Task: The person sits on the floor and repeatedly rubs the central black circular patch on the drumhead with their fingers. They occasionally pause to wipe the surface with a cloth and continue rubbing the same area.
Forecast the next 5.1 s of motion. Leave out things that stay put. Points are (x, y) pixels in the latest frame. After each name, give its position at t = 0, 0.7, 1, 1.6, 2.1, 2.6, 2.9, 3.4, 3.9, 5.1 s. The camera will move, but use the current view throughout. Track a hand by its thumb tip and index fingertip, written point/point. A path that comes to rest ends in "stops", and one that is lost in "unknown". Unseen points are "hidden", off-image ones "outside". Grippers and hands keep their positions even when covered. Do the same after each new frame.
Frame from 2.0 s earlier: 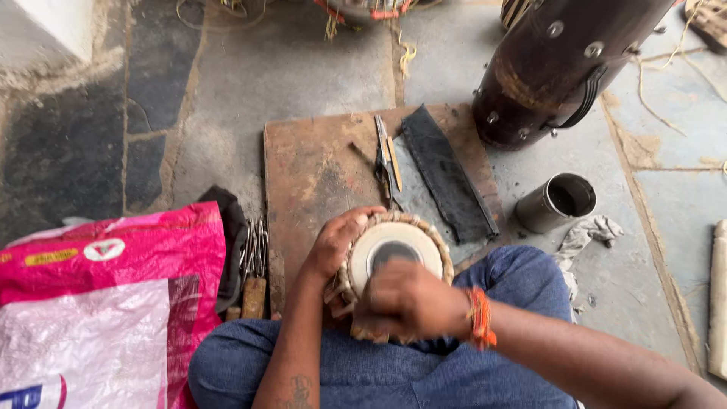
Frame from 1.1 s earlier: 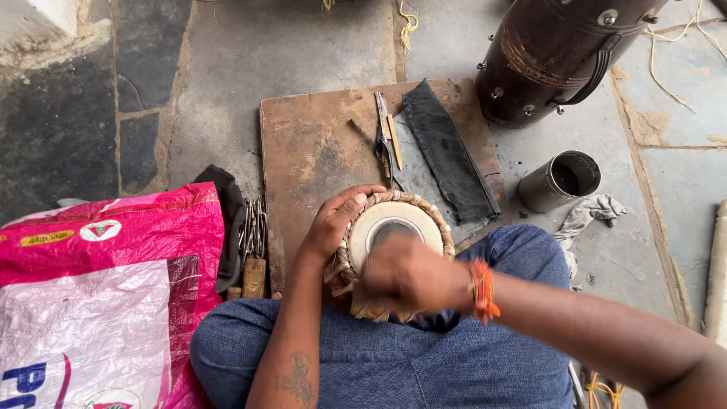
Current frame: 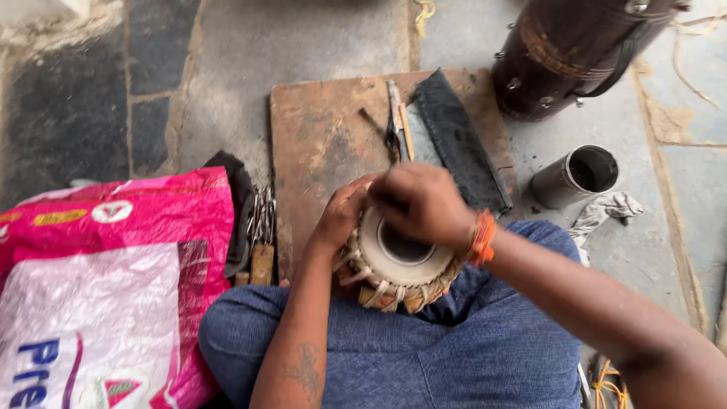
right hand: (383, 220)/(384, 210) (372, 247)/(369, 238) (373, 261)/(369, 253) (387, 218)/(381, 207) (401, 219)/(396, 204) (375, 264)/(351, 246) (385, 203)/(374, 187) (415, 216)/(411, 230) (404, 268)/(400, 256) (397, 242)/(386, 230)

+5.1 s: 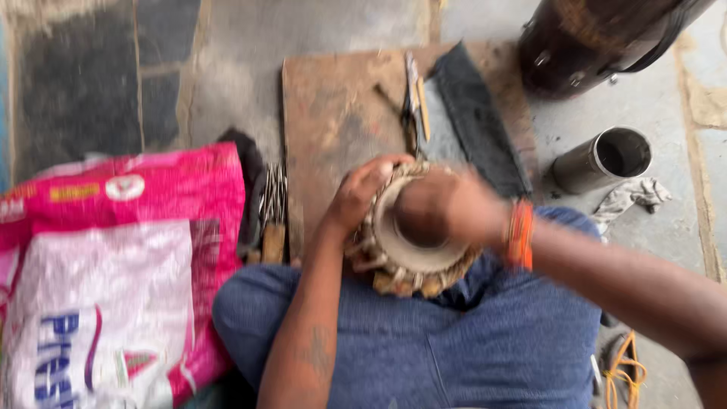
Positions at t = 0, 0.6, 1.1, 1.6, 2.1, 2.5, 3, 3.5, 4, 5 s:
left hand: (388, 170)/(409, 162) (387, 164)/(407, 162) (383, 169)/(403, 165) (377, 168)/(398, 165) (374, 169)/(395, 166) (375, 167)/(397, 166) (378, 170)/(398, 168) (373, 165)/(396, 162) (378, 167)/(399, 165) (380, 164)/(394, 158)
right hand: (410, 226)/(399, 213) (418, 226)/(407, 211) (394, 181)/(393, 172) (400, 219)/(389, 206) (391, 230)/(386, 219) (389, 232)/(390, 218) (382, 255)/(379, 246) (385, 221)/(376, 210) (388, 243)/(383, 232) (404, 236)/(396, 222)

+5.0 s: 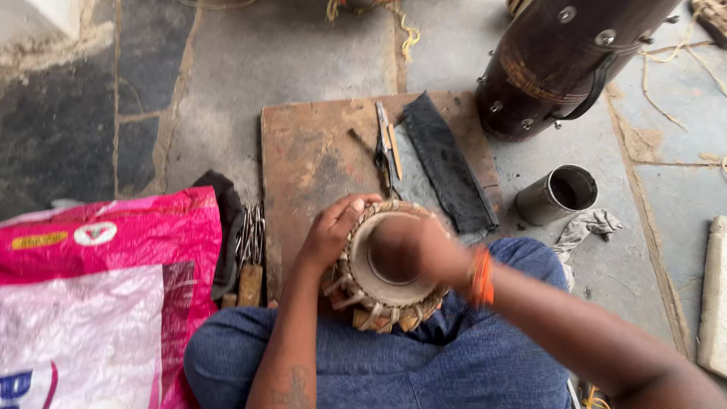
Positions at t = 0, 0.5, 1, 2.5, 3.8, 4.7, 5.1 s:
small tabla drum with black center patch: (392, 254) (394, 255) (394, 255) (396, 256) (440, 247) (420, 253) (385, 264)
right hand: (382, 272)/(374, 258) (385, 272)/(385, 262) (409, 252)/(399, 240) (381, 229)/(391, 219) (466, 205)/(418, 193) (454, 182)/(436, 176) (430, 201)/(442, 189)

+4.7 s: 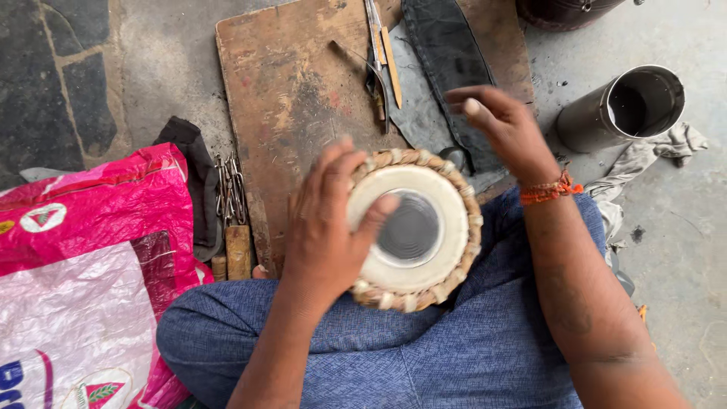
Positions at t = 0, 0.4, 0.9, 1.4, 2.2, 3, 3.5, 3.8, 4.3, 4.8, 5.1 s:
small tabla drum with black center patch: (406, 227) (369, 236) (375, 237) (370, 246) (371, 247) (377, 229) (403, 218) (409, 221) (411, 222) (409, 220) (404, 223)
dark grey cloth sheet: (445, 80) (458, 84) (469, 77) (470, 79) (473, 83) (435, 84) stops
left hand: (399, 209)/(365, 159) (334, 201)/(321, 167) (334, 203)/(326, 169) (330, 211)/(322, 177) (331, 215)/(322, 179) (342, 198)/(325, 158) (401, 145)/(416, 142) (408, 148)/(420, 141) (410, 149)/(412, 146) (392, 144)/(386, 150) (398, 150)/(397, 128)
right hand: (467, 112)/(449, 100) (447, 127)/(463, 111) (508, 85)/(525, 42) (449, 112)/(467, 61) (536, 38)/(522, 51) (462, 115)/(459, 76) (418, 291)/(392, 225) (421, 298)/(393, 230) (426, 296)/(396, 230) (421, 284)/(401, 218) (418, 289)/(396, 224)

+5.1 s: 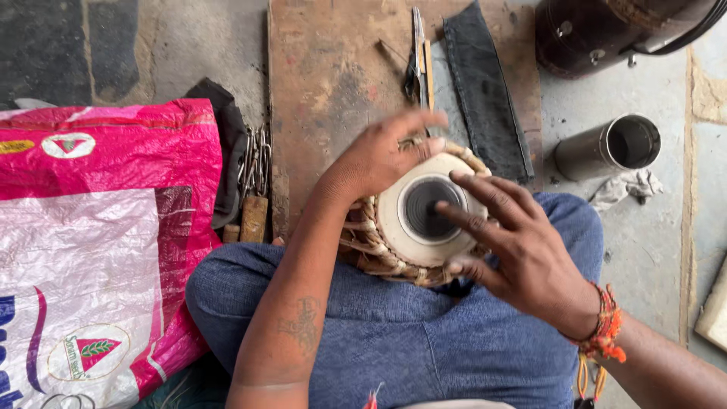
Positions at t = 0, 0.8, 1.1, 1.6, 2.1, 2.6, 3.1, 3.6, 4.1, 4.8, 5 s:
small tabla drum with black center patch: (429, 212) (431, 205) (431, 210) (432, 211) (426, 204) (430, 205) (429, 202) (421, 195) (424, 196) stops
left hand: (441, 142)/(436, 125) (416, 131)/(404, 127) (437, 144)/(440, 130) (434, 143)/(432, 134) (429, 137)/(415, 117) (430, 136)/(432, 125) (425, 136)/(424, 125) (424, 134)/(426, 118) (424, 131)/(427, 118) (413, 123)/(384, 104) (427, 135)/(427, 120)
right hand: (450, 268)/(439, 205) (450, 256)/(449, 196) (449, 266)/(435, 205) (446, 265)/(432, 207) (459, 253)/(453, 192) (441, 262)/(431, 200) (424, 267)/(428, 204) (463, 207)/(457, 160) (439, 243)/(427, 189) (450, 244)/(440, 190) (440, 258)/(427, 199)

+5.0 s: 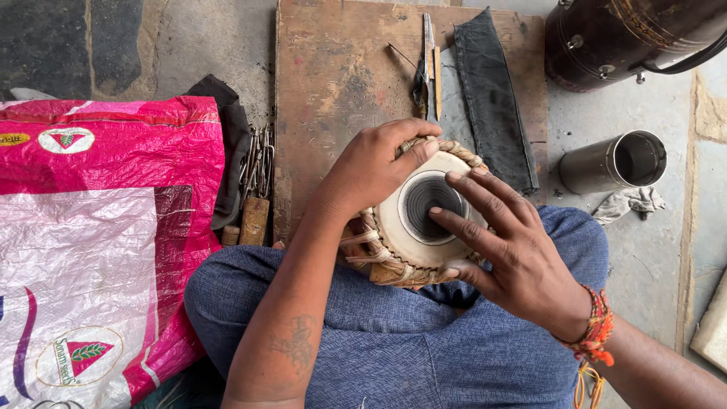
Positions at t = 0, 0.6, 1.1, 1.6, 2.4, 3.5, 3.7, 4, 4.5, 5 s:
left hand: (435, 144)/(434, 128) (419, 140)/(422, 131) (430, 147)/(436, 132) (427, 145)/(427, 138) (431, 150)/(435, 137) (433, 150)/(436, 131) (433, 150)/(436, 130) (430, 148)/(437, 131) (407, 145)/(396, 135) (425, 152)/(436, 134)
right hand: (444, 270)/(434, 209) (443, 262)/(437, 202) (446, 277)/(437, 213) (441, 277)/(434, 212) (440, 274)/(431, 213) (449, 268)/(441, 214) (440, 265)/(432, 210) (447, 263)/(441, 205) (456, 261)/(452, 207) (442, 269)/(433, 207)

